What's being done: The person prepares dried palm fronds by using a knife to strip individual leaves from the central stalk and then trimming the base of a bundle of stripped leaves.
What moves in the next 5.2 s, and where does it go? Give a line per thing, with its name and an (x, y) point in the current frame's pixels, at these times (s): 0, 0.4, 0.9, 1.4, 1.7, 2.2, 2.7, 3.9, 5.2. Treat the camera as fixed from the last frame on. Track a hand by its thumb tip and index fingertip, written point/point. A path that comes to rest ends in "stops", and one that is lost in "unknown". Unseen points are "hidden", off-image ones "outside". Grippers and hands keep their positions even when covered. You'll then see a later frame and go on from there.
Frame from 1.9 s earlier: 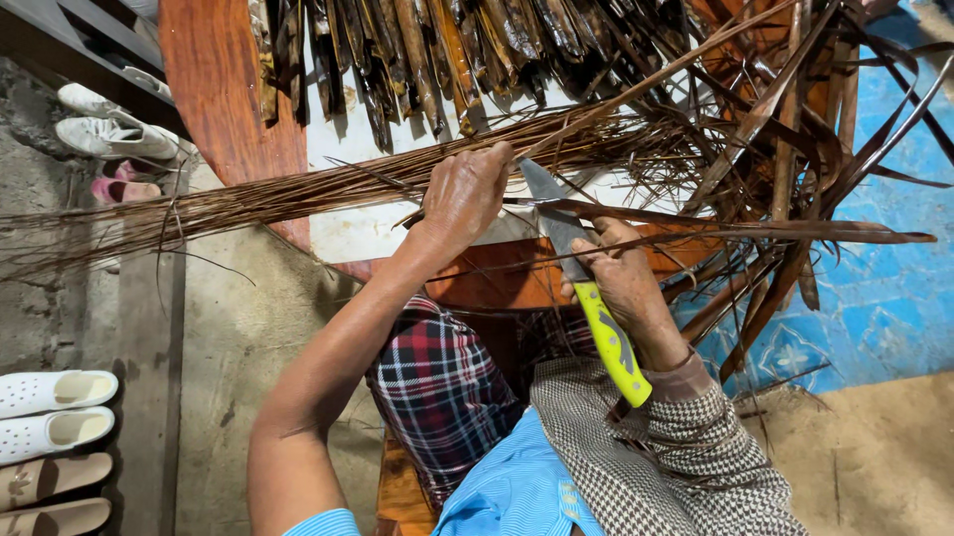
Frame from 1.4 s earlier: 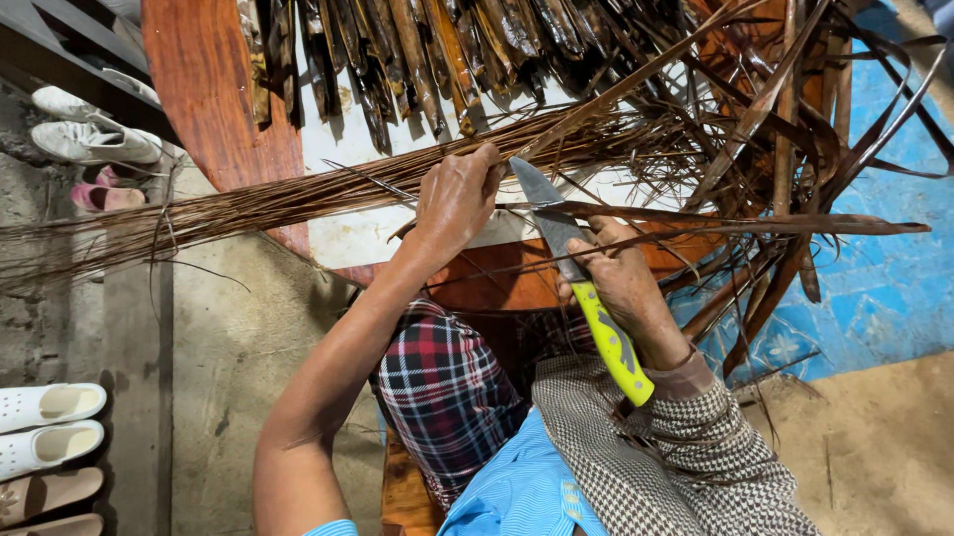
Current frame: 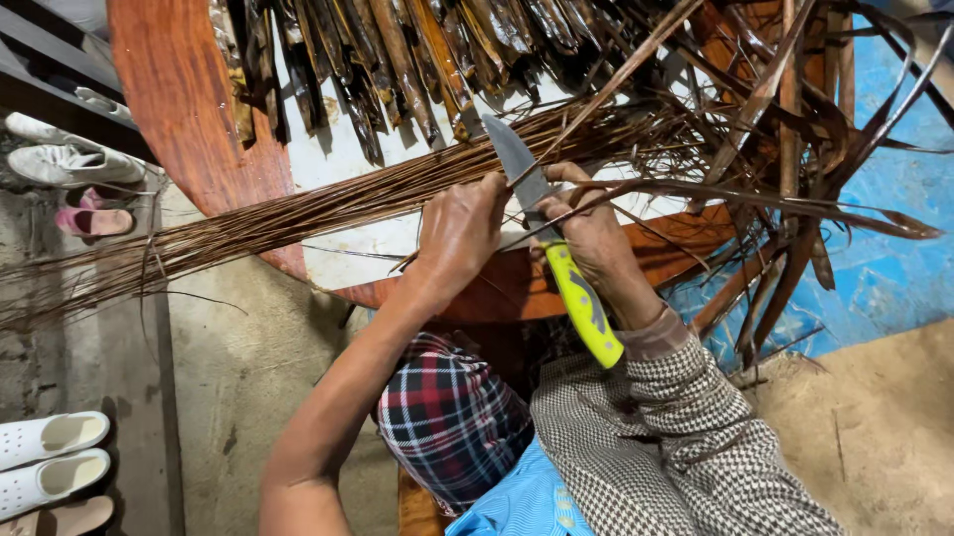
knife with yellow-green handle: (553, 243) (601, 233) (596, 220) (634, 214) (612, 214) (702, 205) (642, 239) (622, 260) (631, 269)
long dried palm leaf: (563, 137) (571, 162) (532, 174) (542, 173) (530, 176) (437, 160) (474, 159) hidden hidden
dark brown palm leaf strip: (701, 191) (723, 194) (715, 192) (728, 187) (720, 183) (734, 177) (714, 203) hidden hidden
broad dried palm leaf: hidden hidden hidden hidden hidden hidden hidden (409, 123) outside
left hand: (494, 207)/(500, 202) (486, 219)/(484, 223) (464, 196)/(464, 197) (472, 200)/(469, 203) (504, 200)/(497, 194) (424, 167)/(432, 165) (534, 150)/(532, 152) (401, 28)/(426, 23) outside
right hand: (538, 202)/(540, 177) (583, 191)/(590, 166) (600, 179)/(609, 156) (634, 180)/(642, 149) (616, 173)/(627, 147) (710, 170)/(721, 151) (633, 200)/(637, 160) (611, 222)/(611, 200) (622, 227)/(622, 210)

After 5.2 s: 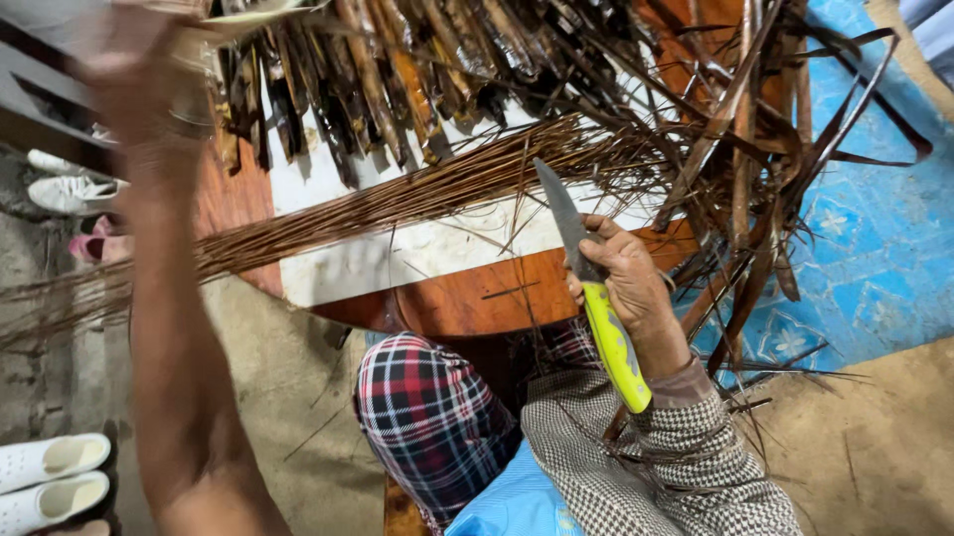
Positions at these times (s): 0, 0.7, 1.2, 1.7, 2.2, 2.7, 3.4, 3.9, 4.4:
knife with yellow-green handle: (592, 283) (583, 284) (557, 282) (552, 282) (563, 269) (548, 282) (544, 278) (548, 246) (574, 236)
broad dried palm leaf: (224, 22) (452, 173) (450, 184) (446, 188) (452, 185) (439, 185) (455, 194) (467, 187) (456, 177)
left hand: (137, 36)/(178, 21) (480, 170)/(480, 171) (483, 182)/(478, 187) (481, 183)/(474, 173) (480, 184)/(495, 166) (465, 181)/(471, 175) (480, 197)/(470, 188) (486, 194)/(482, 199) (457, 182)/(460, 188)
right hand: (580, 243)/(582, 226) (575, 248)/(573, 225) (543, 245)/(543, 226) (537, 245)/(535, 225) (553, 229)/(547, 206) (533, 247)/(532, 226) (528, 243)/(526, 219) (524, 212)/(529, 189) (565, 194)/(566, 179)

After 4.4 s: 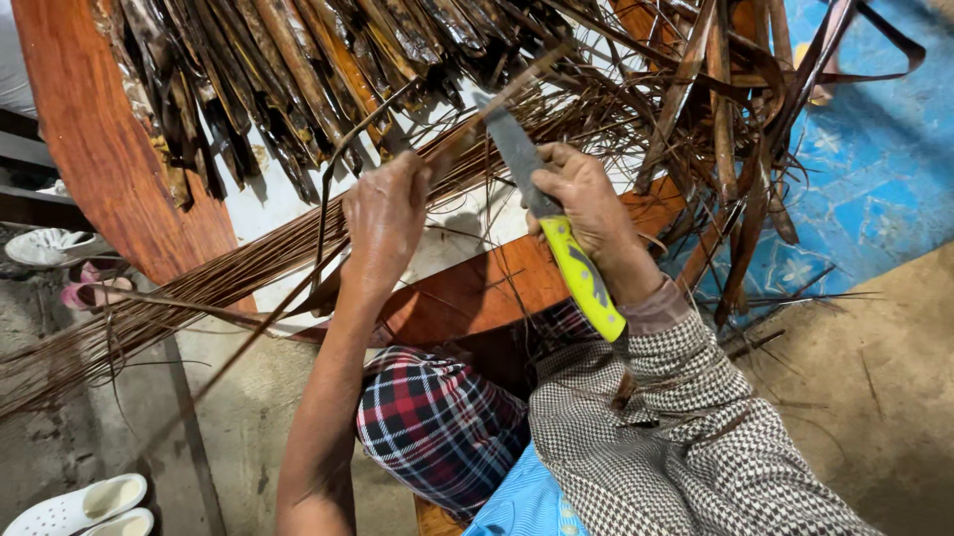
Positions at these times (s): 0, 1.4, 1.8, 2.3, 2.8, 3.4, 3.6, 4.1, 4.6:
knife with yellow-green handle: (550, 216) (534, 248) (634, 224) (519, 181) (469, 247) (476, 255) (476, 267) (476, 252) (512, 206)
broad dried palm leaf: (414, 176) (488, 228) (559, 209) (469, 220) stops
thin palm leaf midrib: hidden (316, 184) (370, 223) (371, 215) (397, 213) (404, 207) (404, 214) (417, 220) (410, 238)
left hand: (418, 179)/(422, 185) (326, 183)/(330, 181) (379, 229)/(380, 225) (376, 218)/(379, 219) (397, 223)/(410, 231) (412, 198)/(417, 196) (411, 201)/(411, 204) (436, 207)/(431, 206) (401, 239)/(401, 251)
right hand: (533, 174)/(532, 157) (514, 209)/(506, 186) (626, 187)/(622, 164) (516, 116)/(513, 94) (437, 211)/(422, 184) (449, 223)/(431, 182) (452, 240)/(430, 195) (450, 224)/(443, 191) (489, 170)/(485, 153)

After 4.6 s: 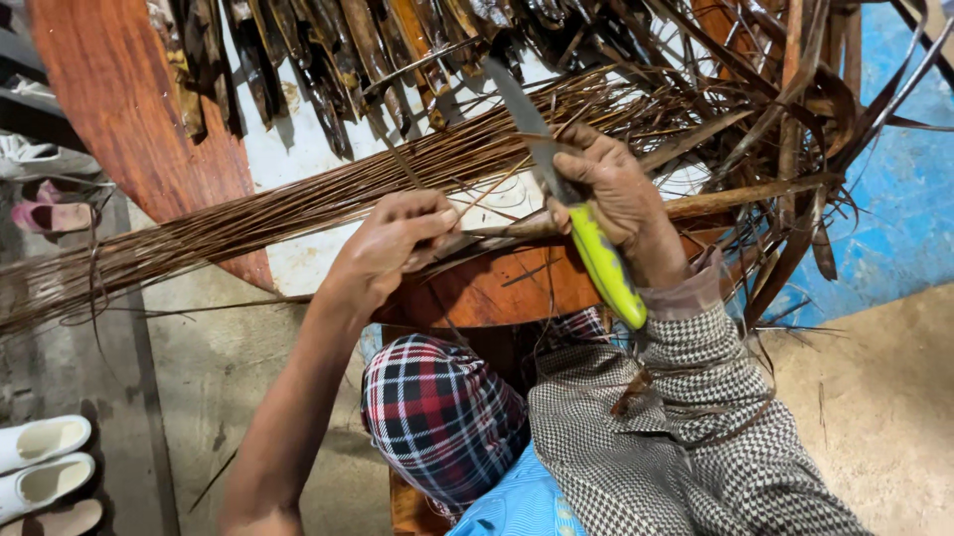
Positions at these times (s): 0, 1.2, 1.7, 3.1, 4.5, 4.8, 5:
knife with yellow-green handle: (571, 199) (530, 234) (539, 248) (572, 226) (674, 243) (659, 271) (667, 268)
thin palm leaf midrib: (459, 217) (464, 183) (469, 181) (457, 221) (450, 56) hidden hidden
left hand: (453, 217)/(451, 229) (490, 186)/(498, 173) (486, 182)/(478, 196) (465, 230)/(466, 232) (408, 82)/(474, 36) (427, 53)/(432, 72) (431, 86)/(480, 45)
right hand: (555, 157)/(552, 138) (509, 197)/(506, 163) (523, 217)/(507, 175) (545, 188)/(531, 158) (670, 197)/(662, 160) (651, 228)/(643, 188) (666, 227)/(653, 178)

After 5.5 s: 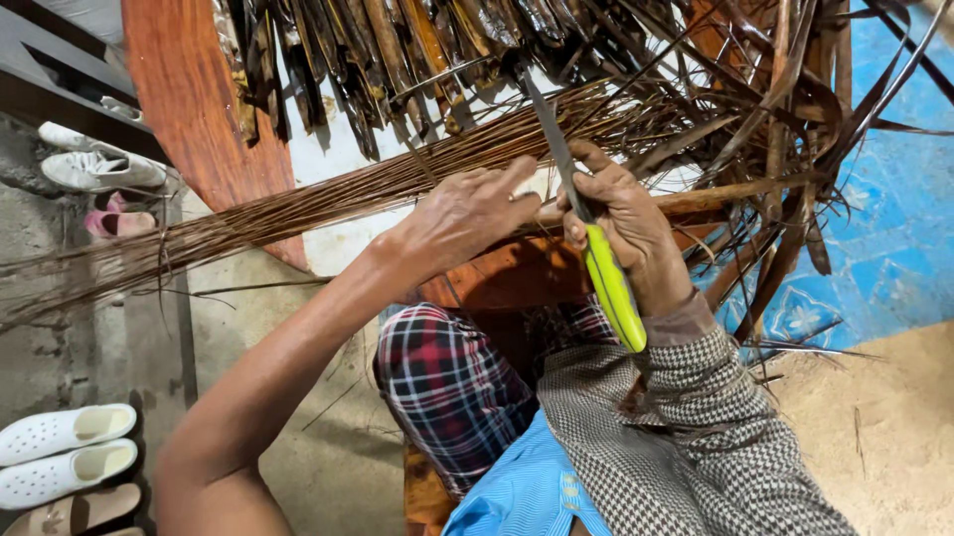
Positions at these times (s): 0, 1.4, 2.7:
knife with yellow-green handle: (587, 219) (541, 217) (531, 248)
thin palm leaf midrib: hidden (452, 192) (478, 202)
left hand: (500, 202)/(525, 200) (432, 211)/(443, 216) (471, 207)/(476, 215)
right hand: (577, 175)/(568, 143) (519, 182)/(513, 153) (512, 205)/(505, 184)

